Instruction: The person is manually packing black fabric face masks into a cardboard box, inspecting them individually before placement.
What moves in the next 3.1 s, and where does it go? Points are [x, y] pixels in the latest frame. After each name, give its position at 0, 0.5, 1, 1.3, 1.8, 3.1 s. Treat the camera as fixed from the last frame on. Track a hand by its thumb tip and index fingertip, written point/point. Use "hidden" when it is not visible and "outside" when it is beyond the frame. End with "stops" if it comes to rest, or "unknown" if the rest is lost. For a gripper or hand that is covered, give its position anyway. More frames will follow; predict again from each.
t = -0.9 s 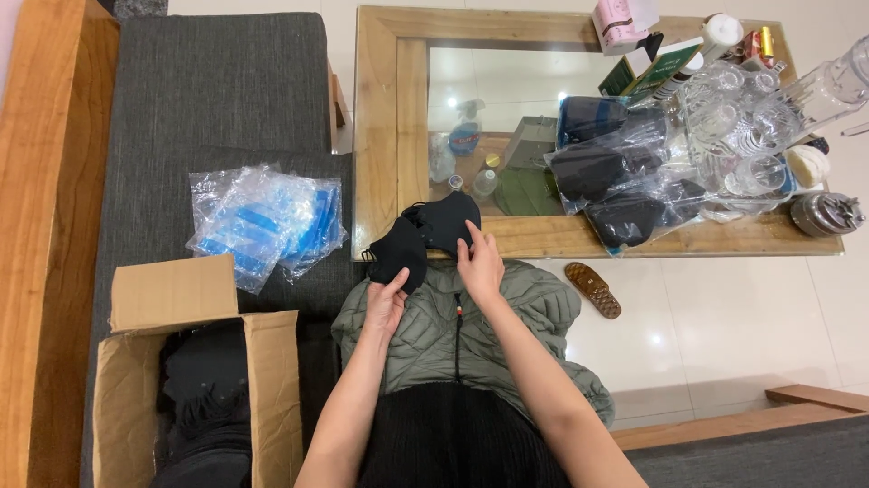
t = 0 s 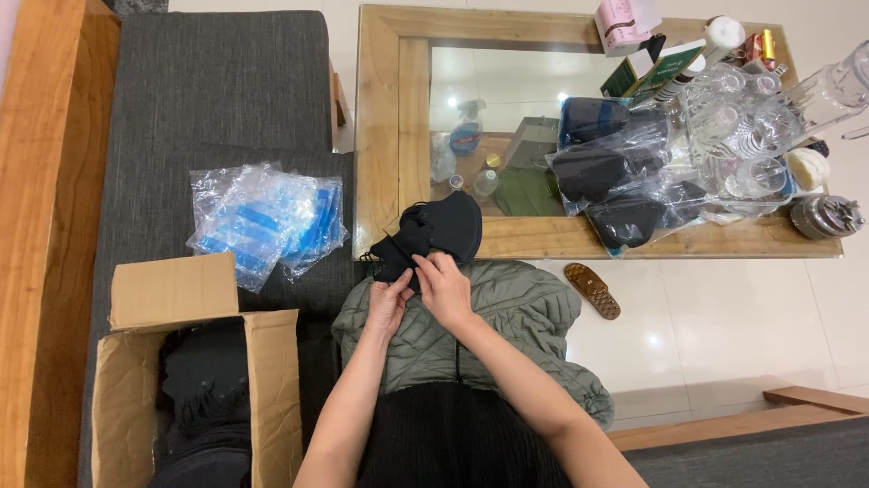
black fabric face mask: [406, 247] [434, 215] [450, 221] [450, 223] [449, 224] [457, 217]
black fabric face mask: [386, 262] [388, 254] [390, 254] [395, 255] [394, 254] [415, 234]
right hand: [419, 269]/[413, 256] [449, 236]/[451, 236] [467, 240]/[479, 224] [465, 241]/[471, 222] [463, 243]/[468, 224] [433, 244]/[438, 243]

